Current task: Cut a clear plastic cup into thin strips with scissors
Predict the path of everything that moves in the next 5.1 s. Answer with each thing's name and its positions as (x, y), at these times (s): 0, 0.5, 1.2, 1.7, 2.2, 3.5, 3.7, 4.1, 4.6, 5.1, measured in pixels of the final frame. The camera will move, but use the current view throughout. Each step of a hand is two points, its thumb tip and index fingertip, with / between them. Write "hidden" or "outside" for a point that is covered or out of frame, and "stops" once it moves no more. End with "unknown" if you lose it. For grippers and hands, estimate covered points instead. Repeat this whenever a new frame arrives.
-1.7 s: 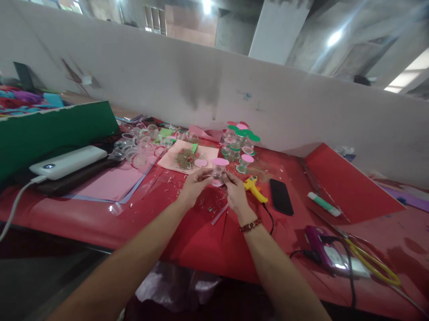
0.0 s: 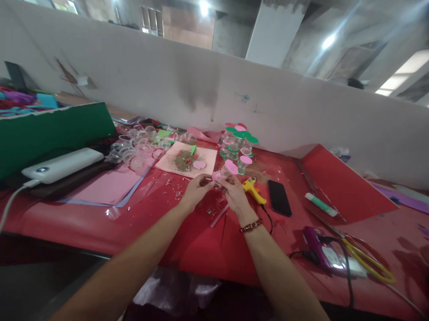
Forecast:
clear plastic stand with pink paper discs: (225, 172) (220, 172) (212, 175) (216, 186) (217, 186) (217, 184) (217, 183) (215, 181) (216, 180) (231, 170)
left hand: (217, 182)/(215, 179) (218, 182)/(213, 172) (216, 182)/(213, 173) (219, 194)/(218, 183) (216, 194)/(218, 183) (214, 189)/(214, 182) (214, 190)/(214, 182) (213, 188)/(213, 179) (213, 188)/(214, 179) (210, 185)/(207, 174)
right hand: (219, 179)/(223, 174) (215, 183)/(216, 175) (217, 185)/(217, 174) (222, 177)/(221, 176) (225, 176)/(224, 179) (225, 175)/(222, 182) (224, 175)/(225, 184) (222, 175)/(220, 174) (214, 180)/(217, 170) (230, 166)/(237, 161)

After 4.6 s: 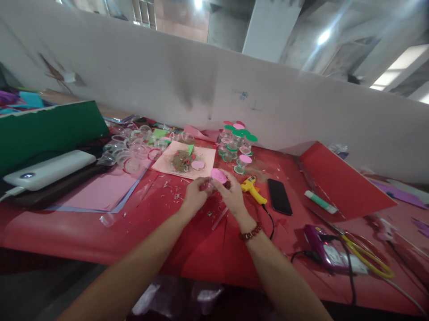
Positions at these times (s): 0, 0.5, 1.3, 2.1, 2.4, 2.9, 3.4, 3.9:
clear plastic stand with pink paper discs: (216, 180) (231, 169) (225, 158) stops
clear plastic cup: hidden hidden hidden hidden hidden hidden (122, 155) (218, 179)
left hand: (212, 189)/(213, 179) (209, 186)/(206, 174) (214, 193)/(220, 185) (160, 167)/(159, 158) (127, 167)/(132, 160) (120, 159)/(120, 154) (128, 151)/(129, 148) (219, 184)/(219, 173)
right hand: (214, 181)/(216, 170) (230, 166)/(236, 160) (230, 160)/(229, 160) (220, 181)/(220, 189) (218, 182)/(218, 191) (218, 183)/(217, 193) (216, 183)/(216, 192) (223, 180)/(221, 176)

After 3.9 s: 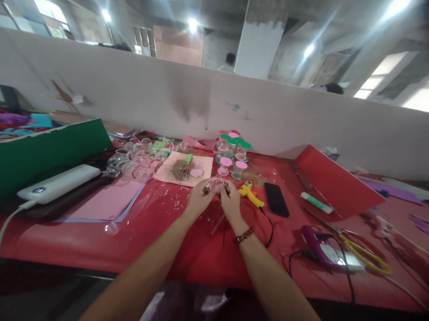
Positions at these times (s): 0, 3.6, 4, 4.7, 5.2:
clear plastic cup: (215, 185) (227, 196) (197, 178) (187, 177) (187, 177)
yellow-handled scissors: hidden (289, 183) (222, 182) (214, 194) (215, 194)
left hand: (217, 190)/(217, 180) (224, 197)/(228, 190) (197, 181)/(195, 172) (191, 184)/(184, 170) (191, 183)/(183, 170)
right hand: (221, 185)/(218, 182) (274, 195)/(279, 179) (216, 189)/(225, 176) (214, 198)/(220, 185) (216, 199)/(219, 186)

